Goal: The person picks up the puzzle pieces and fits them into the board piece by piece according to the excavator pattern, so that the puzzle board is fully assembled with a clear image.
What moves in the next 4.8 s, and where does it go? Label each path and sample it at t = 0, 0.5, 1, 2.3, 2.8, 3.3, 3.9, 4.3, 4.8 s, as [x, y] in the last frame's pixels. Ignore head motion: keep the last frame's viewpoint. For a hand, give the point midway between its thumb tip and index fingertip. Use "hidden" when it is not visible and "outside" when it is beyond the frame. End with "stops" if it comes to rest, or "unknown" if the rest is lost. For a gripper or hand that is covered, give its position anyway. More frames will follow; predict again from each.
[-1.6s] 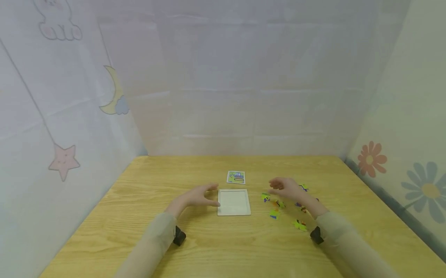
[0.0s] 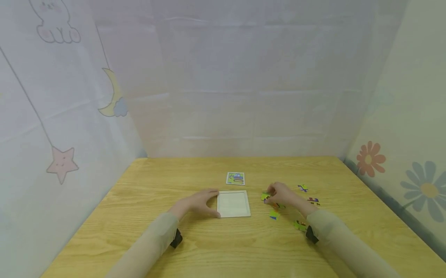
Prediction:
green puzzle piece with dark spot: [266, 198] [265, 196] [268, 193] [254, 191] [246, 189] [241, 191] [235, 194] [230, 192] [228, 192]
right hand: [261, 198] [263, 194] [264, 189] [251, 186] [243, 187] [237, 187] [230, 189] [227, 189] [224, 189]

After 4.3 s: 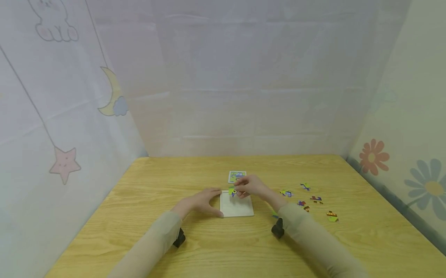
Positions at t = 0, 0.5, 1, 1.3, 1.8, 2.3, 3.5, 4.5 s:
right hand: [229, 188] [226, 188] [223, 191] stops

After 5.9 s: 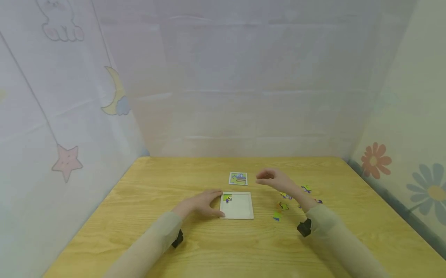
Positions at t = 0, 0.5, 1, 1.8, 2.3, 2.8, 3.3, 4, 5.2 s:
green and blue puzzle piece: [286, 196] [286, 196] [286, 196] [286, 196] [286, 195] [286, 195] [286, 195] [285, 191] [266, 188]
right hand: [251, 180] [265, 183] [274, 185] [278, 188] [281, 192] [283, 196] [284, 196] [283, 189] [264, 186]

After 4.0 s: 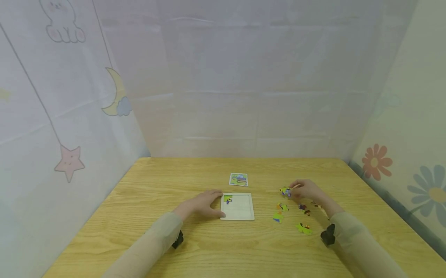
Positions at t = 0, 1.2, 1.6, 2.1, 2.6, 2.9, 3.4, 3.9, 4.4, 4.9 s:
green and blue puzzle piece: [285, 192] [267, 189] [259, 189] [253, 190] [246, 191] [242, 192] [238, 194] stops
right hand: [283, 190] [265, 186] [257, 187] [251, 188] [244, 188] [240, 189] [236, 192] [234, 193] stops

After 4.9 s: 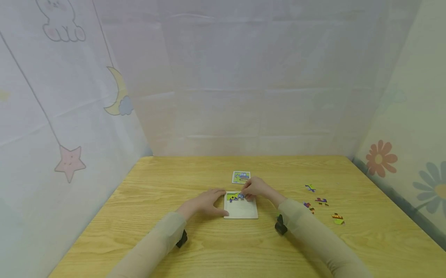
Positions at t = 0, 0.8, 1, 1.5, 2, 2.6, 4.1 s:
right hand: [236, 194] [236, 194] [237, 193] [237, 193] [247, 188] [265, 179] [295, 178]

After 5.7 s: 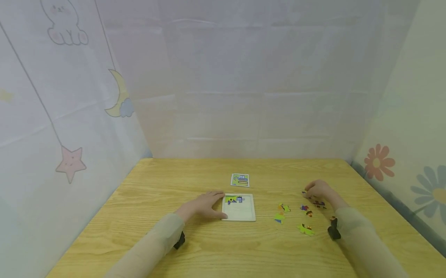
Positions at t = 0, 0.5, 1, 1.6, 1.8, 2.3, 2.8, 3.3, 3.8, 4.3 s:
green puzzle piece with purple stripe: [305, 193] [305, 194] [305, 194] [307, 190] [305, 187] [293, 186] [281, 186] [272, 188] [262, 189] [254, 191]
right hand: [300, 193] [298, 192] [302, 194] [305, 187] [302, 183] [290, 182] [279, 182] [269, 184] [259, 186] [252, 187]

